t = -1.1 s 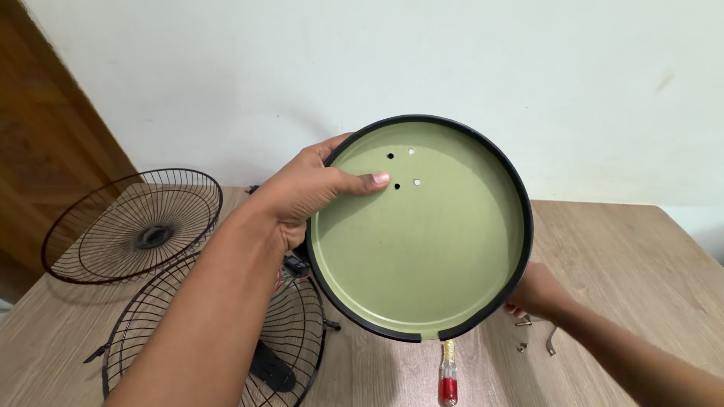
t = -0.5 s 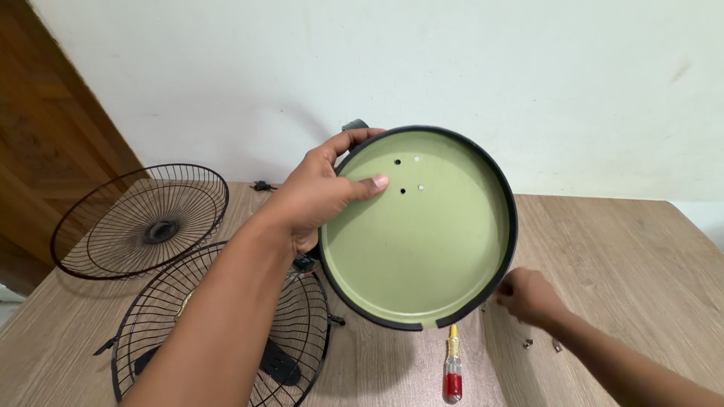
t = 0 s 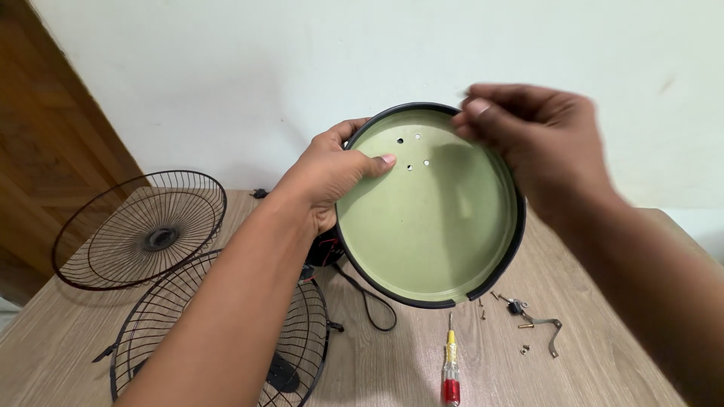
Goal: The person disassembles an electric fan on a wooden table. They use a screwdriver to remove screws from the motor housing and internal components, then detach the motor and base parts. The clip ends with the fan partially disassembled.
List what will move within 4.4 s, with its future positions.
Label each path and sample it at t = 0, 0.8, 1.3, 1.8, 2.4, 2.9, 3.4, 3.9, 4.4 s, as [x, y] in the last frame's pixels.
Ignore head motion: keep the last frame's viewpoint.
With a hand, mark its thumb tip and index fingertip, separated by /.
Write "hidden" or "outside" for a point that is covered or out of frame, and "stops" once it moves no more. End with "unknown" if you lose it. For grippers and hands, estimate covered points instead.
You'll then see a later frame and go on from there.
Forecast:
round green fan base with black rim: [430, 206] [432, 212] [431, 211] [433, 213] [433, 215] [424, 222] [417, 229] [417, 216] [420, 214]
curved black fan stand arm: hidden hidden hidden hidden hidden hidden [362, 134] [378, 92] [375, 86]
small metal screw: [464, 95] [428, 144] [427, 143] [428, 146] [426, 147] [428, 157] hidden hidden hidden
left hand: [394, 159]/[379, 129] [402, 163]/[390, 127] [399, 163]/[386, 127] [403, 165]/[389, 128] [402, 168]/[389, 131] [402, 152]/[394, 140] [390, 142]/[408, 143] [403, 153]/[421, 134] [402, 146]/[419, 129]
right hand: [479, 108]/[472, 101] [438, 143]/[439, 137] [438, 145]/[438, 139] [437, 143]/[437, 139] [434, 149]/[434, 143] [439, 157]/[436, 151] [447, 171]/[439, 169] [454, 166]/[447, 162] [457, 164]/[452, 159]

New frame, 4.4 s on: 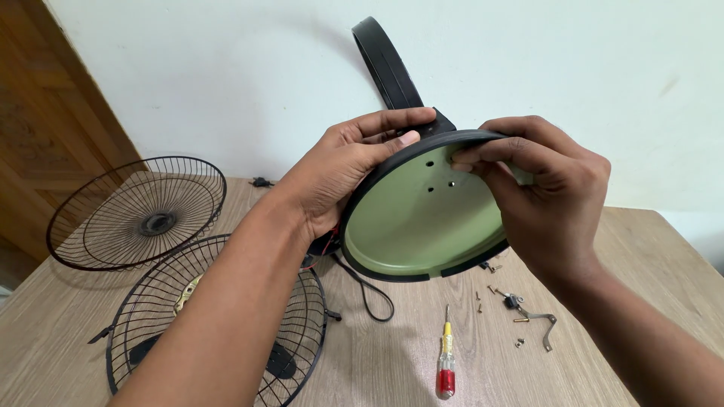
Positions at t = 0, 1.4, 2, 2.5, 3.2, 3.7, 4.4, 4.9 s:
round green fan base with black rim: [431, 207] [449, 224] [444, 219] [443, 210] [423, 230] [446, 226] [560, 219] [579, 217]
curved black fan stand arm: [391, 75] hidden [389, 99] [401, 51] [382, 49] [348, 68] [363, 74] [349, 112]
left hand: [416, 137]/[434, 121] [405, 87]/[441, 152] [412, 107]/[451, 148] [428, 110]/[436, 88] [432, 129]/[425, 96] [434, 127]/[441, 116] [447, 81]/[447, 120] [433, 86]/[433, 141]
right hand: [471, 157]/[467, 151] [465, 137]/[466, 138] [466, 139]/[474, 141] [475, 154]/[496, 155] [472, 152]/[467, 160] [471, 141]/[463, 157] [512, 150]/[492, 152] [483, 132]/[469, 138]

